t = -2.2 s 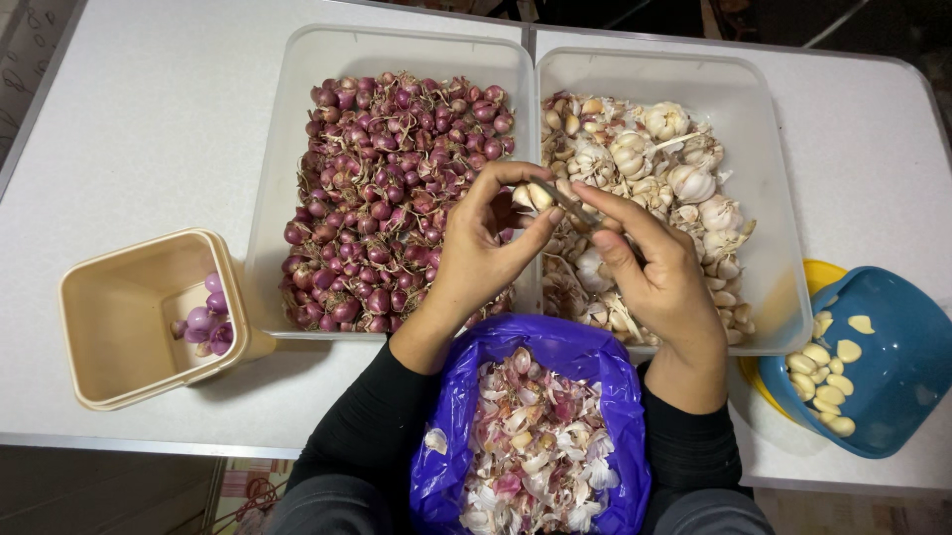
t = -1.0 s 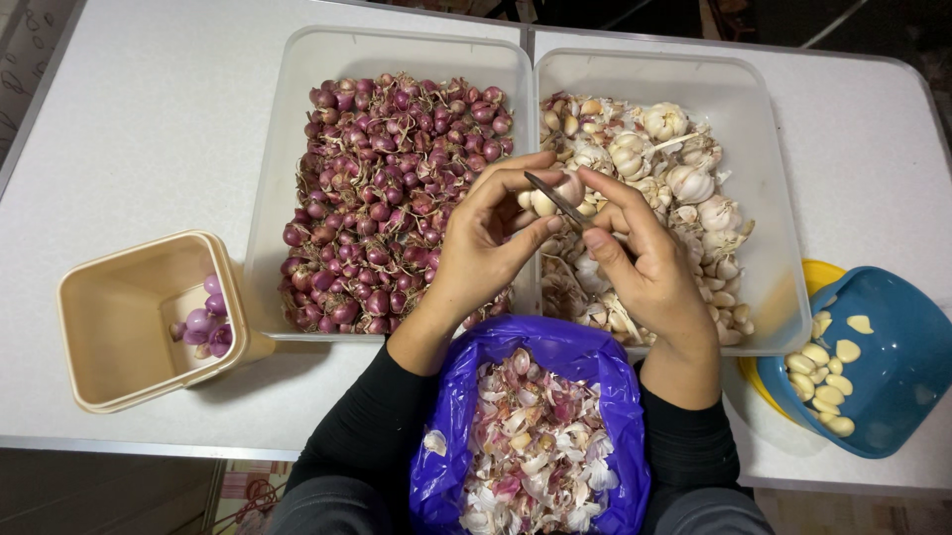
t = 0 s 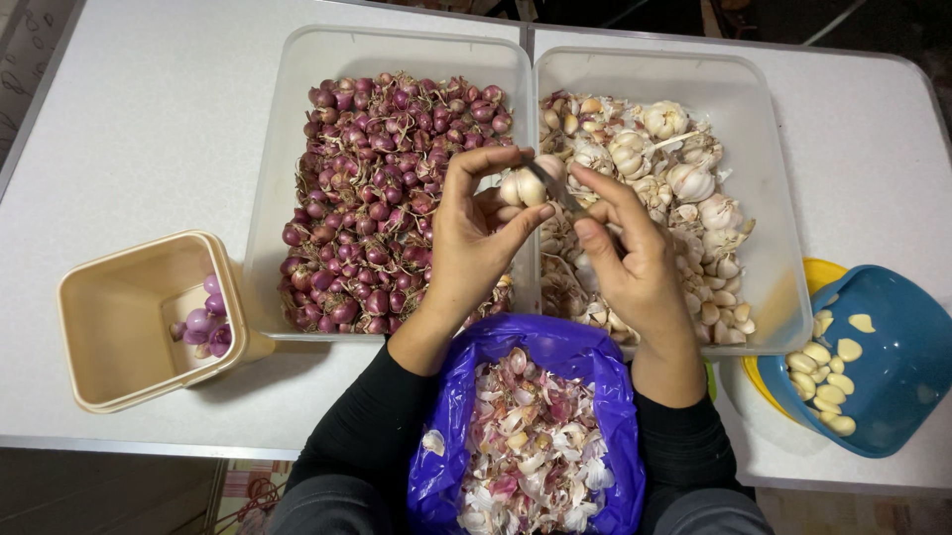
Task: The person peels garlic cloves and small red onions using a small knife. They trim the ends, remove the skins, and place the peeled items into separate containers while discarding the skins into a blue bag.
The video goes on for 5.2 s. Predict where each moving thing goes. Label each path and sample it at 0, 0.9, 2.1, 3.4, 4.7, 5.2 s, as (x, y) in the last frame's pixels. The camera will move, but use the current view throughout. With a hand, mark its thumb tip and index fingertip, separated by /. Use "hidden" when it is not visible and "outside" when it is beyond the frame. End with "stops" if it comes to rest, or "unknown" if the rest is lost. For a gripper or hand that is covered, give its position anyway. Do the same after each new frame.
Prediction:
small knife: (570, 204) (564, 214) (615, 164) (582, 204) (570, 201) (601, 173)
left hand: (545, 210)/(511, 151) (538, 207)/(528, 149) (536, 198)/(533, 164) (536, 202)/(542, 170) (535, 200)/(532, 165) (531, 197)/(535, 163)
right hand: (577, 221)/(580, 172) (564, 231)/(576, 169) (618, 189)/(618, 152) (586, 220)/(572, 184) (578, 217)/(568, 178) (610, 200)/(604, 163)

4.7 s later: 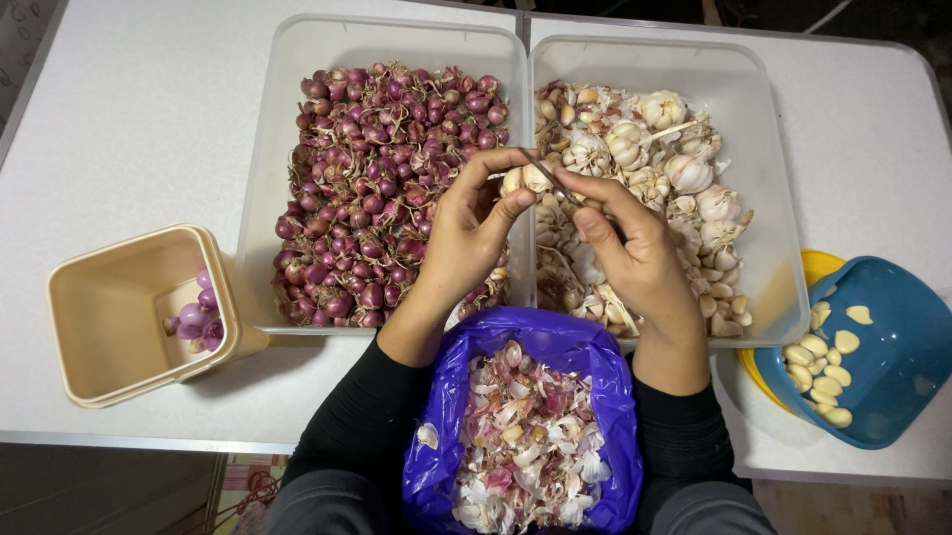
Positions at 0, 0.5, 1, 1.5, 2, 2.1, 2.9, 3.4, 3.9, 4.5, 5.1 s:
small knife: (567, 195) (599, 165) (558, 207) (562, 199) (561, 195) (557, 195) (594, 198) (611, 189) (546, 210) (543, 193) (601, 175)
garlic clove: (528, 180) (532, 177) (530, 189) (525, 182) (537, 194) (534, 197) (563, 224) (543, 208) (540, 211) (545, 221) (555, 217)
left hand: (531, 194)/(528, 158) (527, 191)/(531, 156) (512, 181)/(531, 161) (522, 183)/(523, 161) (541, 202)/(536, 192) (539, 201)/(540, 189) (559, 228)/(570, 214) (548, 221)/(545, 195) (543, 220)/(535, 201) (554, 232)/(540, 213) (555, 229)/(559, 202)
right hand: (575, 211)/(565, 170) (608, 193)/(602, 155) (568, 230)/(560, 177) (578, 219)/(561, 178) (547, 218)/(569, 201) (541, 223)/(565, 199) (571, 239)/(573, 214) (608, 218)/(609, 177) (553, 217)/(552, 187) (564, 208)/(574, 210) (617, 190)/(605, 207)

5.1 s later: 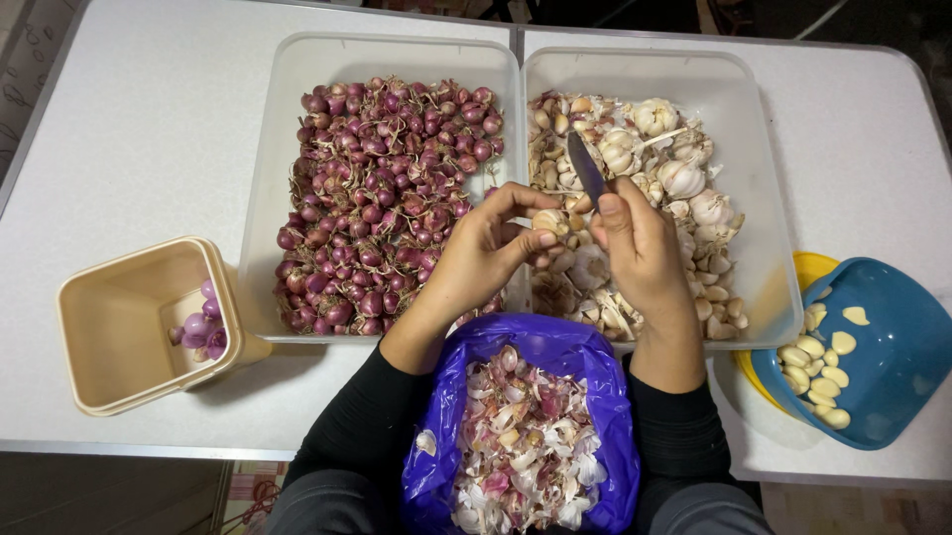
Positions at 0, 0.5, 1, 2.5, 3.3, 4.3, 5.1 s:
small knife: (593, 181) (591, 193) (553, 223) (546, 216) (677, 155) (551, 217) (593, 189)
garlic clove: (549, 223) (532, 207) (530, 199) (533, 193) (541, 198) (539, 195) (548, 202)
left hand: (549, 235)/(553, 208) (545, 227)/(538, 190) (539, 220)/(528, 181) (533, 217)/(523, 182) (541, 221)/(536, 181) (540, 219)/(538, 181) (544, 225)/(545, 182)
right hand: (609, 196)/(598, 213) (600, 210)/(599, 169) (558, 239)/(554, 189) (557, 236)/(554, 195) (675, 173)/(682, 144) (564, 236)/(562, 200) (596, 207)/(594, 165)

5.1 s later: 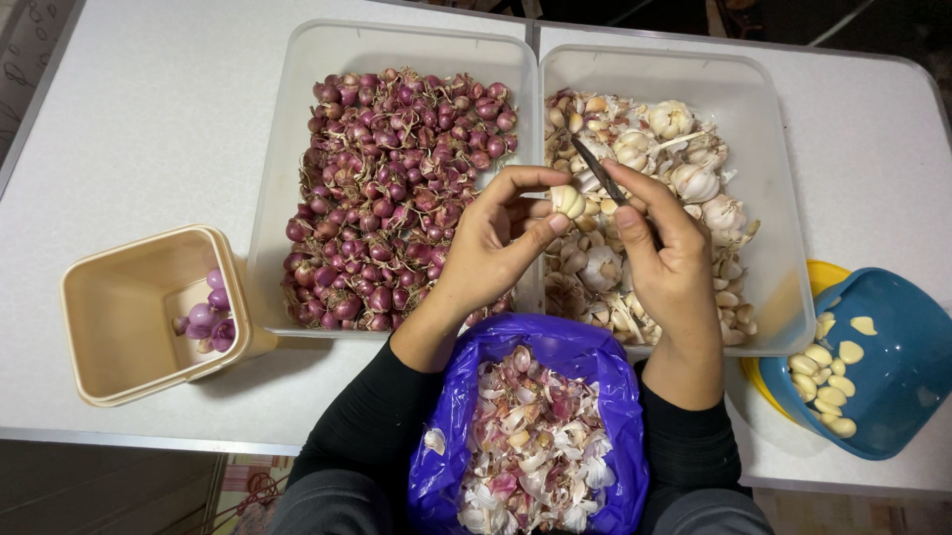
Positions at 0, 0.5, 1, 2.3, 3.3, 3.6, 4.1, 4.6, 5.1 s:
small knife: (611, 189) (647, 163) (606, 189) (544, 213) (757, 147) (708, 165) (563, 220) (572, 208) (675, 168)
garlic clove: (565, 201) (564, 202) (551, 189) (529, 183) (533, 188) (543, 192) (546, 185) (546, 199) (552, 194)
left hand: (561, 224)/(562, 180) (558, 221)/(560, 177) (549, 215)/(539, 168) (538, 215)/(517, 180) (546, 210)/(544, 167) (551, 216)/(542, 170) (547, 215)/(539, 171) (554, 220)/(547, 174) (555, 221)/(554, 169)
right hand: (614, 208)/(614, 164) (648, 181)/(655, 143) (614, 216)/(621, 171) (558, 232)/(553, 191) (753, 178)/(760, 145) (702, 190)/(718, 153) (572, 240)/(569, 190) (581, 224)/(574, 186) (678, 197)/(690, 163)

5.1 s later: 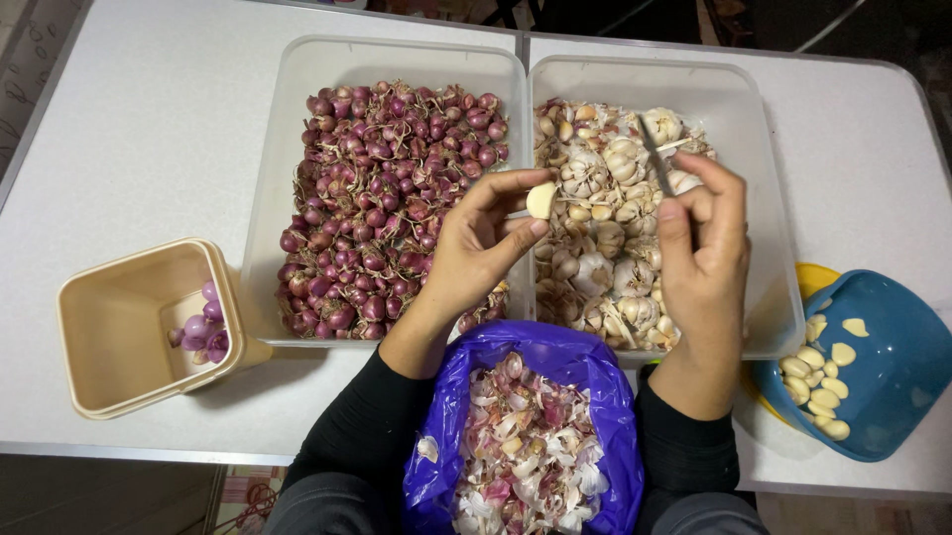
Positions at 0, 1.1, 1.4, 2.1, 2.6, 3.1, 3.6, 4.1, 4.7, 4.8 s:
small knife: (660, 174) (555, 215) (643, 168) (561, 223) (547, 220) (546, 218) (555, 213) (643, 161) (573, 210) (574, 212)
garlic clove: (541, 201) (537, 199) (539, 198) (541, 187) (528, 186) (528, 187) (540, 212) (554, 208) (547, 210) (547, 212)
left hand: (544, 227)/(543, 176) (542, 223)/(529, 182) (542, 224)/(531, 177) (535, 215)/(537, 166) (536, 217)/(525, 168) (536, 219)/(522, 174) (546, 229)/(540, 190) (547, 234)/(556, 185) (547, 227)/(548, 192) (543, 226)/(549, 195)
right hand: (664, 201)/(674, 169) (566, 237)/(559, 205) (643, 193)/(649, 158) (572, 244)/(572, 194) (554, 242)/(548, 195) (556, 237)/(550, 202) (563, 232)/(567, 204) (645, 192)/(653, 163) (586, 232)/(573, 201) (591, 232)/(577, 204)

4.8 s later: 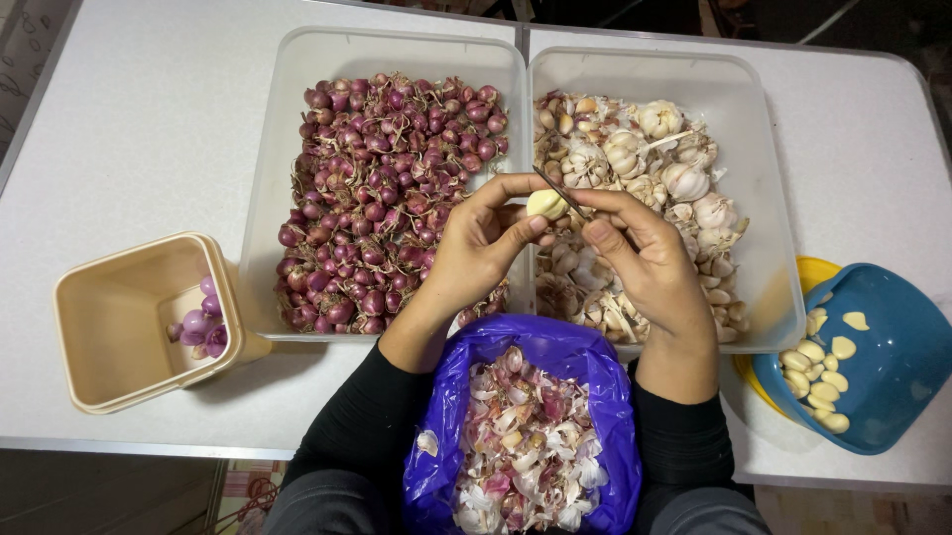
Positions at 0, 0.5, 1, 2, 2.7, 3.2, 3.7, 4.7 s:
small knife: (573, 205) (635, 158) (615, 184) (581, 201) (580, 202) (557, 218) (565, 218) (558, 225)
garlic clove: (546, 205) (539, 199) (527, 189) (546, 196) (545, 196) (541, 195) (536, 205) (527, 184)
left hand: (542, 220)/(548, 188) (535, 210)/(545, 176) (533, 209)/(533, 159) (540, 213)/(539, 174) (543, 216)/(538, 173) (547, 221)/(540, 181) (555, 226)/(534, 187) (516, 193)/(528, 157)
right hand: (590, 225)/(576, 197) (639, 187)/(638, 156) (619, 212)/(629, 165) (592, 225)/(578, 185) (599, 229)/(582, 192) (567, 240)/(561, 191) (574, 237)/(561, 194) (565, 241)/(566, 198)

